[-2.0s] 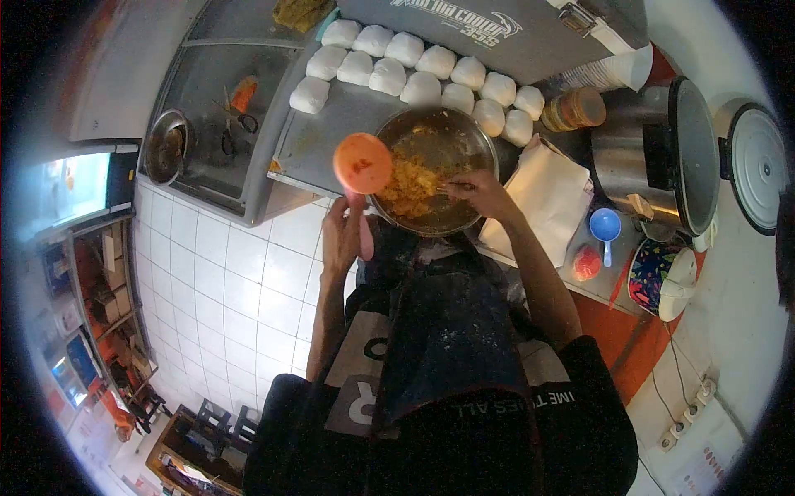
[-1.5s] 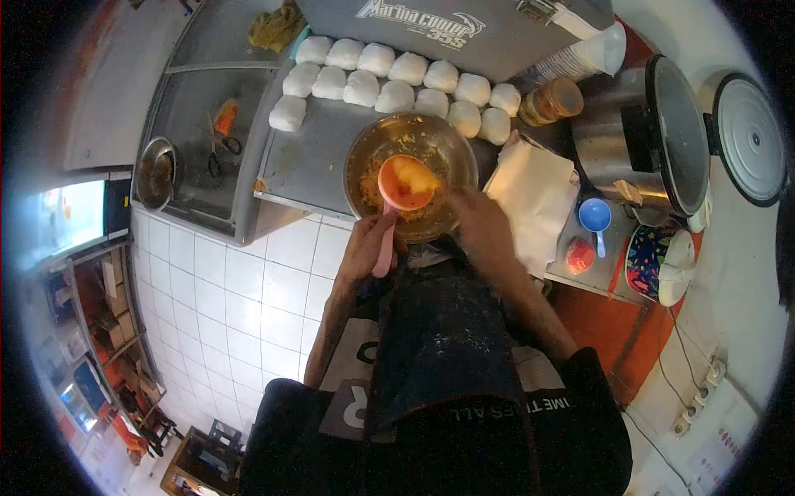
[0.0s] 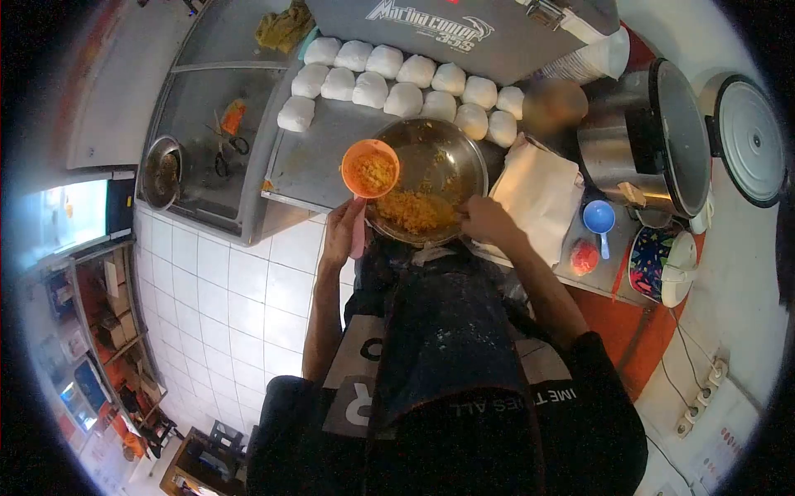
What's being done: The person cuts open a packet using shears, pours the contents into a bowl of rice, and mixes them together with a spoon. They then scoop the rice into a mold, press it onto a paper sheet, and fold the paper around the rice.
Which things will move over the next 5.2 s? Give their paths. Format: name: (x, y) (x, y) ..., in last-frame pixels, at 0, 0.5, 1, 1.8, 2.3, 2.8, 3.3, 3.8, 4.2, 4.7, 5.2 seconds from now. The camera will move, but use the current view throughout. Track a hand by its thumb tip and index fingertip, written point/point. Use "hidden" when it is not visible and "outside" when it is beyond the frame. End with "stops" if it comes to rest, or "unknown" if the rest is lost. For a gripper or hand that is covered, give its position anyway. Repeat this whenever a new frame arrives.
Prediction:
orange rice mold with pink handle: (369, 172) (346, 171) (421, 181) (371, 157) (363, 167) (356, 169) (344, 167) (363, 182) (407, 183) (357, 162) (349, 157)
yellow plastic rice spoon: (442, 211) (413, 193) (443, 180) (411, 212) (420, 175) (443, 210) (387, 200) (428, 178) (424, 191) (399, 199) (436, 161)
large steel mixing bowl: (425, 181) (423, 181) (425, 182) (419, 181) (416, 182) (418, 185) (409, 182) stops
left hand: (358, 195)/(370, 205) (344, 196)/(359, 204) (406, 199)/(413, 217) (361, 181)/(373, 194) (350, 188)/(362, 201) (351, 192)/(368, 198) (337, 193)/(358, 196) (352, 207)/(366, 219) (395, 201)/(403, 223) (347, 187)/(359, 204) (338, 181)/(353, 193)
right hand: (468, 215)/(464, 207) (436, 201)/(424, 189) (477, 217)/(467, 189) (442, 209)/(424, 197) (449, 193)/(424, 174) (458, 205)/(463, 204) (403, 198)/(401, 197) (453, 192)/(449, 189) (451, 223)/(438, 196) (431, 206)/(426, 198) (447, 193)/(448, 193)

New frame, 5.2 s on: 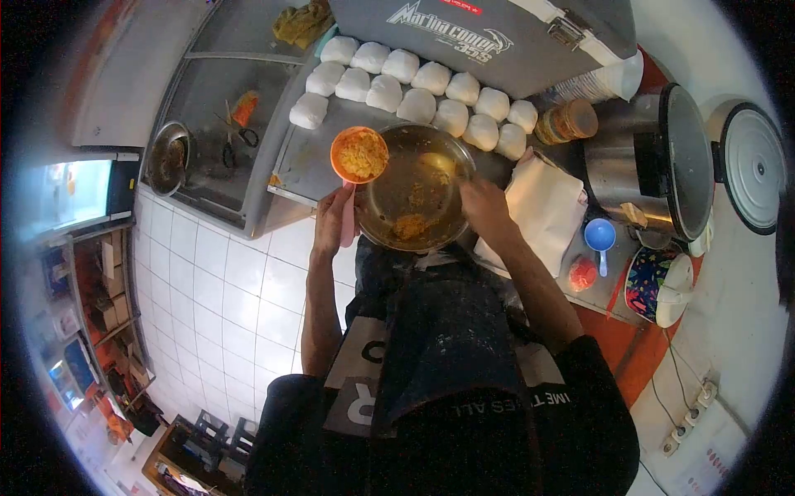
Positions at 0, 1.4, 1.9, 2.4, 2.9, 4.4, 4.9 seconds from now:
orange rice mold with pink handle: (359, 159) (356, 163) (350, 162) (350, 170) (412, 182) (363, 159) (367, 162)
yellow plastic rice spoon: (445, 169) (456, 197) (395, 195) (427, 181) (425, 186) (436, 185) (456, 181)
left hand: (347, 182)/(360, 195) (348, 188)/(363, 196) (342, 185)/(358, 197) (343, 193)/(360, 204) (402, 206)/(406, 215) (351, 183)/(363, 193) (357, 185)/(373, 194)
right hand: (453, 202)/(454, 201) (468, 210)/(474, 206) (422, 197)/(414, 192) (461, 189)/(450, 186) (440, 234)/(436, 193) (454, 208)/(445, 198) (461, 218)/(460, 212)

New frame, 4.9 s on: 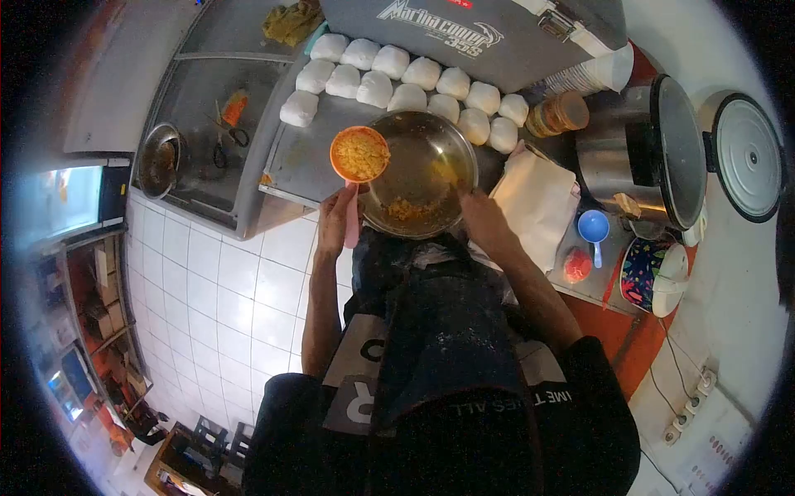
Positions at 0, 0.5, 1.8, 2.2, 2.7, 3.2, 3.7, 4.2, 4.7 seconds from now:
orange rice mold with pink handle: (359, 157) (360, 157) (360, 155) (348, 154) (348, 156) (326, 158) (341, 160) (350, 161) (352, 161)
yellow plastic rice spoon: (448, 175) (430, 207) (438, 166) (395, 180) (394, 174) (391, 213) (407, 192) (433, 158) (424, 205)
left hand: (349, 182)/(365, 190) (350, 181)/(366, 189) (350, 180)/(364, 188) (342, 179)/(353, 192) (339, 179)/(352, 195) (323, 183)/(340, 185) (333, 185)/(347, 195) (341, 187)/(357, 198) (341, 184)/(355, 194)
right hand: (455, 212)/(454, 206) (464, 224)/(455, 216) (456, 196)/(448, 177) (425, 192)/(407, 171) (431, 190)/(411, 173) (419, 236)/(407, 206) (441, 209)/(428, 195) (456, 199)/(439, 177) (457, 208)/(439, 189)

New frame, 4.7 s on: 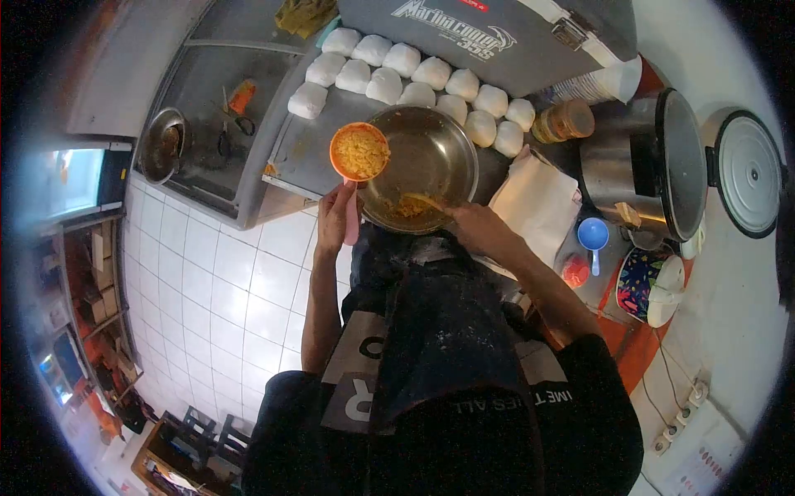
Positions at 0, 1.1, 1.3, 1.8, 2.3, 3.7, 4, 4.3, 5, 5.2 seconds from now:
orange rice mold with pink handle: (359, 155) (339, 157) (357, 166) (406, 175) (405, 171) (359, 148) stops
yellow plastic rice spoon: (429, 203) (405, 189) (430, 177) (435, 172) (436, 175) (441, 168) (435, 156) (455, 164) (403, 209) (432, 203)
left hand: (348, 178)/(361, 188) (335, 183)/(350, 190) (348, 191)/(363, 202) (393, 193)/(401, 212) (394, 192)/(402, 211) (349, 172)/(366, 178) (350, 172)/(367, 177) stops
right hand: (461, 208)/(444, 189) (443, 197)/(427, 187) (471, 197)/(455, 181) (458, 227)/(447, 184) (462, 236)/(452, 190) (451, 217)/(437, 194) (448, 196)/(439, 170) (462, 203)/(449, 179) (442, 224)/(423, 203) (467, 225)/(453, 205)

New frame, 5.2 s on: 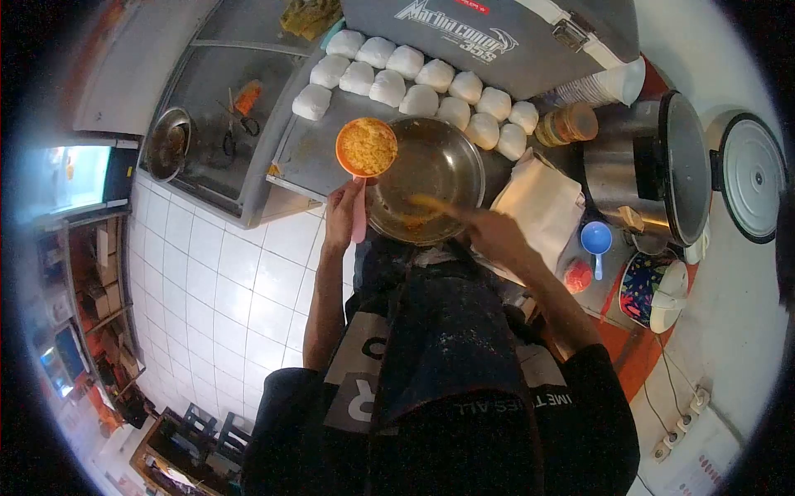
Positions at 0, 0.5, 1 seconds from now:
yellow plastic rice spoon: (434, 205) (439, 212) (405, 207)
right hand: (468, 227)/(454, 207) (456, 223)/(461, 221) (434, 207)/(426, 202)

